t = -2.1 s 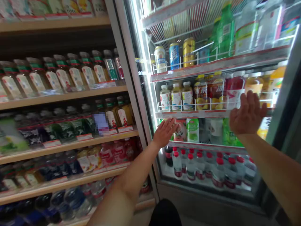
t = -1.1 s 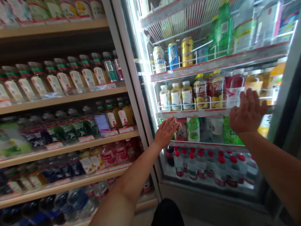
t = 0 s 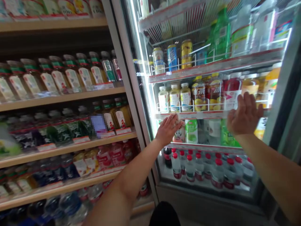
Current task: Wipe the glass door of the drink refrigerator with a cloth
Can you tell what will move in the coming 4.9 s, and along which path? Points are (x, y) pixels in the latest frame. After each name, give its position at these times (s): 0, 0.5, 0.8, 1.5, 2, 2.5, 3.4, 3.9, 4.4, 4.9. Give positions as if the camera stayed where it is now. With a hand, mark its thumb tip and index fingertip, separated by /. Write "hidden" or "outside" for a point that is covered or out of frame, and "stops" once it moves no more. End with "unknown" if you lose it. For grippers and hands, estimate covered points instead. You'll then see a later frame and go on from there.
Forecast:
small beige patterned cloth: (177, 122) (171, 125) (172, 126) (157, 114) (160, 114) (168, 111) (165, 104) (172, 115) (175, 120) (174, 122)
left hand: (170, 125)/(179, 119) (165, 127)/(176, 123) (165, 127)/(176, 123) (158, 121)/(166, 113) (160, 121)/(169, 114) (169, 119)/(176, 110) (165, 112)/(172, 104) (171, 122)/(179, 116) (176, 126)/(181, 119) (174, 125)/(180, 119)

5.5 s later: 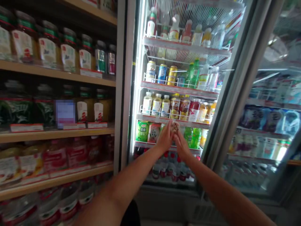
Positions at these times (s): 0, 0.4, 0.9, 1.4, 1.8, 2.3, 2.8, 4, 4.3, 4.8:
small beige patterned cloth: (174, 128) (191, 117) (177, 139) (166, 138) (161, 136) (161, 137) (168, 133) (182, 141) (194, 128) (206, 129)
left hand: (171, 134)/(170, 120) (154, 128)/(156, 119) (150, 128)/(150, 119) stops
right hand: (175, 135)/(175, 127) (190, 120)/(189, 112) (176, 144)/(173, 136) (165, 142)/(160, 135) (160, 138)/(153, 132) (161, 140)/(153, 135) (166, 138)/(159, 134) (184, 143)/(175, 139) (194, 135)/(188, 129) (203, 133)/(204, 124)

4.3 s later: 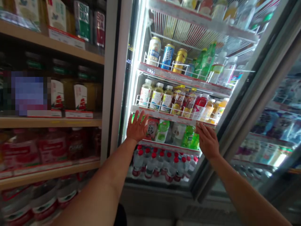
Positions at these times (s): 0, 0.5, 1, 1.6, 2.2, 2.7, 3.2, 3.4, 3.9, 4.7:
small beige patterned cloth: (200, 129) (215, 131) (216, 135) (206, 126) (182, 122) (181, 119) (169, 122) (158, 136) (159, 140) (171, 137)
right hand: (198, 137)/(193, 129) (209, 135)/(213, 125) (214, 135)/(221, 128) (198, 129)/(207, 120) (175, 128)/(177, 117) (173, 126)/(173, 116) (164, 130)/(161, 121) (157, 141)/(149, 134) (157, 143)/(149, 138) (167, 143)/(161, 136)

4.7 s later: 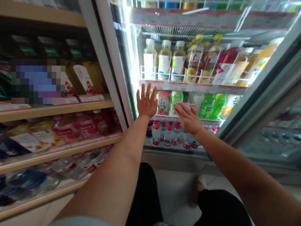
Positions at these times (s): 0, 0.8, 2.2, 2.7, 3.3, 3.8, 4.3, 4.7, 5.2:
small beige patterned cloth: (184, 109) (205, 96) (202, 89) (198, 89) (179, 103) (176, 103) (190, 104) (214, 101) (231, 103)
right hand: (181, 116)/(173, 109) (198, 105)/(196, 92) (196, 98)/(193, 85) (191, 100)/(192, 85) (175, 107)/(168, 96) (174, 108)/(163, 101) (186, 110)/(177, 102) (207, 106)/(211, 93) (223, 106)/(237, 95)

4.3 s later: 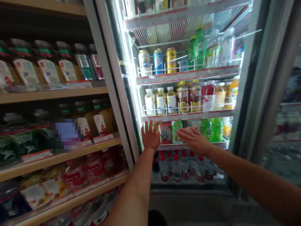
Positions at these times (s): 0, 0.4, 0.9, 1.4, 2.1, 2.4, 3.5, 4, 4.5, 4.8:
small beige patterned cloth: (189, 132) (209, 126) (225, 125) (227, 125) (198, 143) (204, 118) hidden hidden (183, 114) (189, 132)
right hand: (188, 137)/(177, 132) (205, 131)/(204, 120) (220, 129)/(226, 118) (223, 128)/(231, 117) (198, 148)/(187, 142) (201, 123)/(200, 112) unknown

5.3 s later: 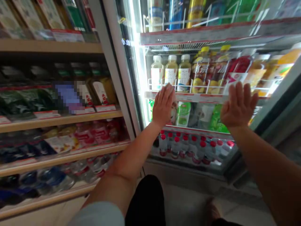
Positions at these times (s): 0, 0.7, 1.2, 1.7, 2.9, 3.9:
small beige patterned cloth: (168, 94) (157, 96) (165, 98) (181, 97) (192, 115) (155, 106)
left hand: (170, 103)/(175, 91) (158, 106)/(162, 96) (164, 105)/(171, 94) (178, 105)/(188, 96) (189, 117)/(200, 115) (151, 109)/(156, 99)

